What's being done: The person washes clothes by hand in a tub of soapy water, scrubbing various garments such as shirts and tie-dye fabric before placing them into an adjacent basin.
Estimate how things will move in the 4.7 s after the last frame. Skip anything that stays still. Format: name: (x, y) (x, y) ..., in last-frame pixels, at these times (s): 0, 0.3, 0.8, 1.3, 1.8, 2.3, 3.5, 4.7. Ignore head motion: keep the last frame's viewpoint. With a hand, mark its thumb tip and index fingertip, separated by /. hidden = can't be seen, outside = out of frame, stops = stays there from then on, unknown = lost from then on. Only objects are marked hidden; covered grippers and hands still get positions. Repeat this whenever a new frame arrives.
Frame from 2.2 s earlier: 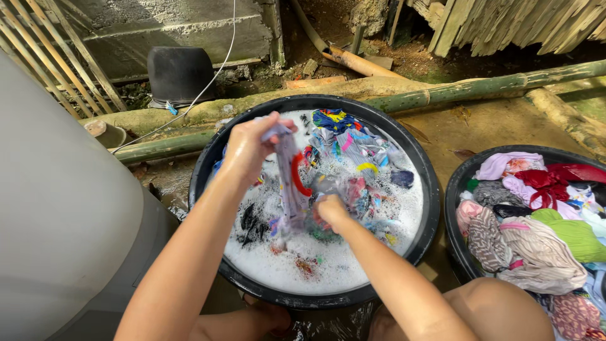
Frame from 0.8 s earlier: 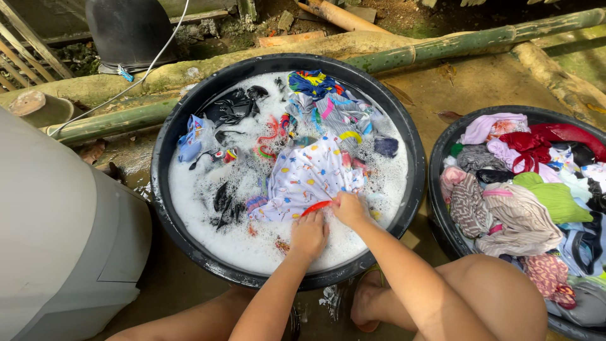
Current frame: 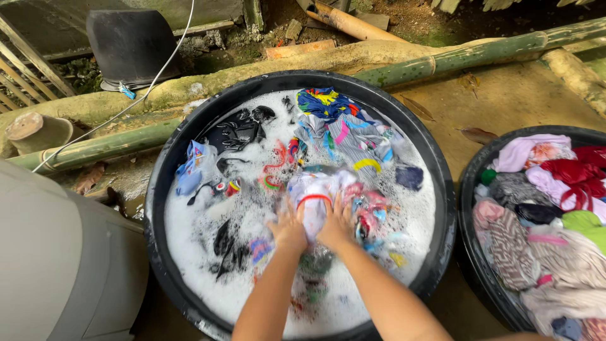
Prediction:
white patterned shirt with red collar: (317, 194) (312, 217) (300, 202) (314, 192) (321, 216) (309, 175) outside outside
red and blue tie-dye garment: (369, 210) (369, 210) (369, 210) (369, 210) (369, 210) (369, 210) (369, 210) (282, 204)
left hand: (304, 238)/(301, 208) (301, 238)/(301, 214) (274, 192)/(284, 174) (305, 185)/(300, 149) (331, 244)/(321, 226) (276, 159)/(305, 135) (566, 174)/(529, 128) (227, 132)/(235, 147)
right hand: (321, 232)/(327, 198) (317, 228)/(316, 214) (326, 187)/(316, 168) (312, 145)/(310, 151) (319, 216)/(315, 216) (358, 157)/(318, 153) (549, 191)/outside (320, 167)/(320, 158)

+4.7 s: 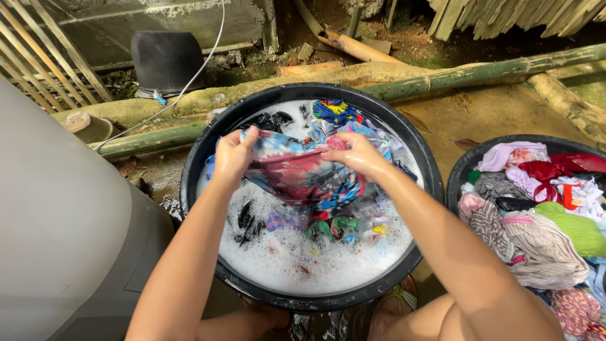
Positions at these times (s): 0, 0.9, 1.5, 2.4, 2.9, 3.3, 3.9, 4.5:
red and blue tie-dye garment: (301, 172) (326, 194) (304, 182) (324, 217) (317, 163) (297, 155) (300, 207) (269, 142)
left hand: (254, 128)/(259, 141) (304, 189)/(312, 182) (193, 199)/(187, 199) (324, 229)/(314, 212) (310, 138)/(322, 143) (252, 100)/(273, 100) (302, 225)/(293, 216) (238, 89)/(255, 106)
right hand: (327, 159)/(327, 152) (317, 184)/(314, 185) (393, 133)/(384, 135) (326, 218)/(335, 216) (311, 108)/(308, 105) (329, 163)/(327, 153) (307, 221)/(317, 204) (296, 214)/(297, 187)

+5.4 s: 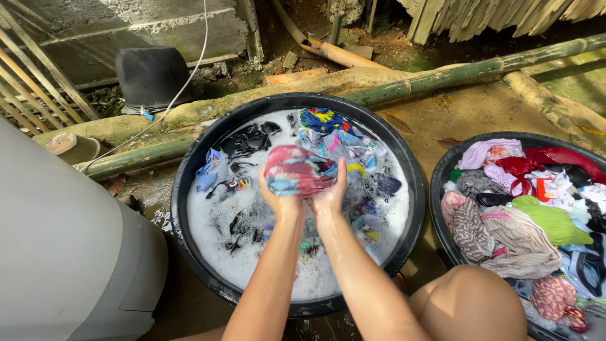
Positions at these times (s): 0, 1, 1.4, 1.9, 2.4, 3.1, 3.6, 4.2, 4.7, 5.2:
red and blue tie-dye garment: (300, 172) (288, 207) (398, 162) (552, 199) (524, 194) stops
navy blue garment: (386, 185) (386, 185) (386, 185) (386, 185) (363, 203) (307, 200) (310, 228) (293, 197) (308, 222) (315, 164)
left hand: (273, 169)/(275, 158) (338, 248)/(342, 238) (385, 172)/(372, 168) (433, 195)/(416, 176) (297, 220)/(292, 214) (278, 195)/(275, 193) (288, 227)/(296, 220) (290, 151)/(293, 135) (313, 240)/(305, 225) (302, 193)/(298, 167)
right hand: (342, 160)/(317, 157) (288, 221)/(283, 219) (395, 140)/(400, 141) (493, 169)/(520, 164) (327, 213)/(341, 208) (331, 182)/(333, 168) (336, 213)/(335, 209) (302, 159)/(300, 149) (311, 233)/(321, 230) (348, 151)/(331, 150)

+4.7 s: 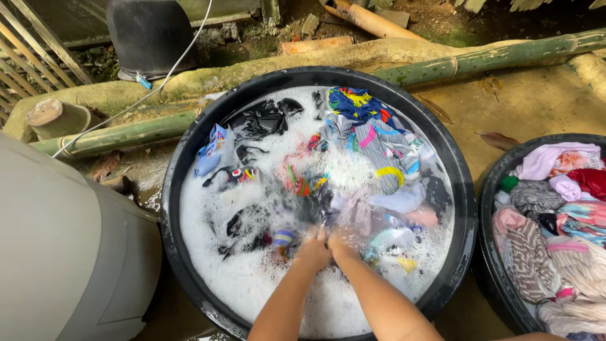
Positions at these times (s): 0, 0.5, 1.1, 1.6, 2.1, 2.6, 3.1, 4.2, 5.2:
navy blue garment: (324, 223) (351, 174) (314, 193) (399, 166) (523, 189) (539, 210) stops
pale mauve garment: (355, 210) (355, 210) (355, 210) (355, 210) (355, 210) (355, 210) (344, 218) (320, 233) (359, 180)
left hand: (328, 246)/(320, 226) (331, 210)/(328, 172) (328, 159)/(315, 155) (416, 165)/(387, 155) (479, 213)/(453, 181) (316, 212)/(305, 191) (321, 209)/(327, 206) (313, 223)/(310, 221) (383, 172)/(371, 180)
right hand: (325, 234)/(337, 232) (399, 165)/(373, 158) (298, 206)/(307, 183) (395, 193)/(413, 187) (498, 214)/(534, 181) (343, 187)/(349, 173) (329, 198)/(333, 209) (335, 242)/(335, 236) (336, 213)/(334, 211)

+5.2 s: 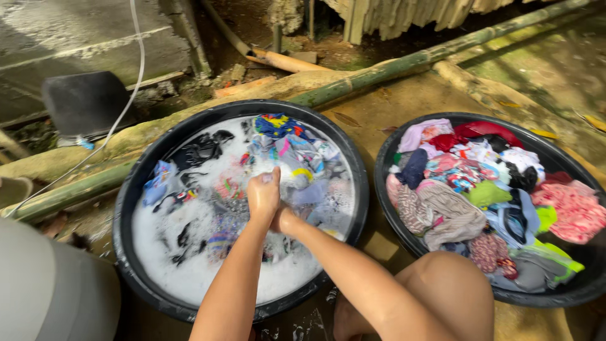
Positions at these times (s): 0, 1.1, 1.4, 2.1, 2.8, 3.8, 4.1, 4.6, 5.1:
pale mauve garment: (269, 185) (448, 144) stops
gray garment: hidden (241, 234) (241, 242) (269, 227) (206, 197) (260, 224) (266, 233) (238, 163) (237, 171)
left hand: (278, 171)/(275, 181) (239, 238)/(222, 238) (232, 281)/(228, 275) (245, 256)/(244, 256) (210, 161)/(206, 173) (275, 238)/(265, 218) (271, 234)/(267, 223) (249, 146)/(226, 104) (245, 148)/(241, 138)
right hand: (260, 217)/(260, 216) (249, 215)/(252, 185) (259, 257)/(260, 240) (268, 215)/(262, 223) (215, 172)/(210, 175) (286, 235)/(290, 232) (258, 219)/(261, 224) (228, 189)/(217, 171) (223, 189)/(233, 182)

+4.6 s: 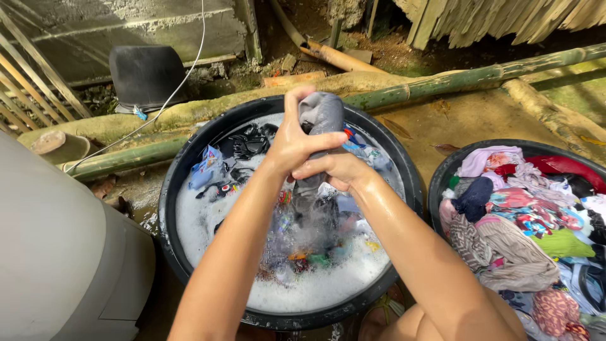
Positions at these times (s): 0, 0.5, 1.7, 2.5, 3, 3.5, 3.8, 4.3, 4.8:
gray garment: (317, 152) (305, 158) (310, 143) (319, 117) (314, 181) (447, 124) outside (594, 269) (594, 269)
left hand: (336, 137)/(320, 87) (322, 136)/(319, 124) (327, 115)/(327, 90) (276, 163)/(308, 165) (290, 154)/(304, 154) (425, 124)/(428, 129) (599, 129)/(564, 113) (400, 150)/(382, 136) (316, 223)/(315, 228)
right hand: (299, 176)/(289, 154) (285, 171)/(294, 166) (283, 155)/(285, 140) (291, 107)/(301, 107) (298, 182)/(303, 175) (435, 131)/(449, 132) (600, 139)/outside (429, 169)/(468, 143) (324, 223)/(325, 224)

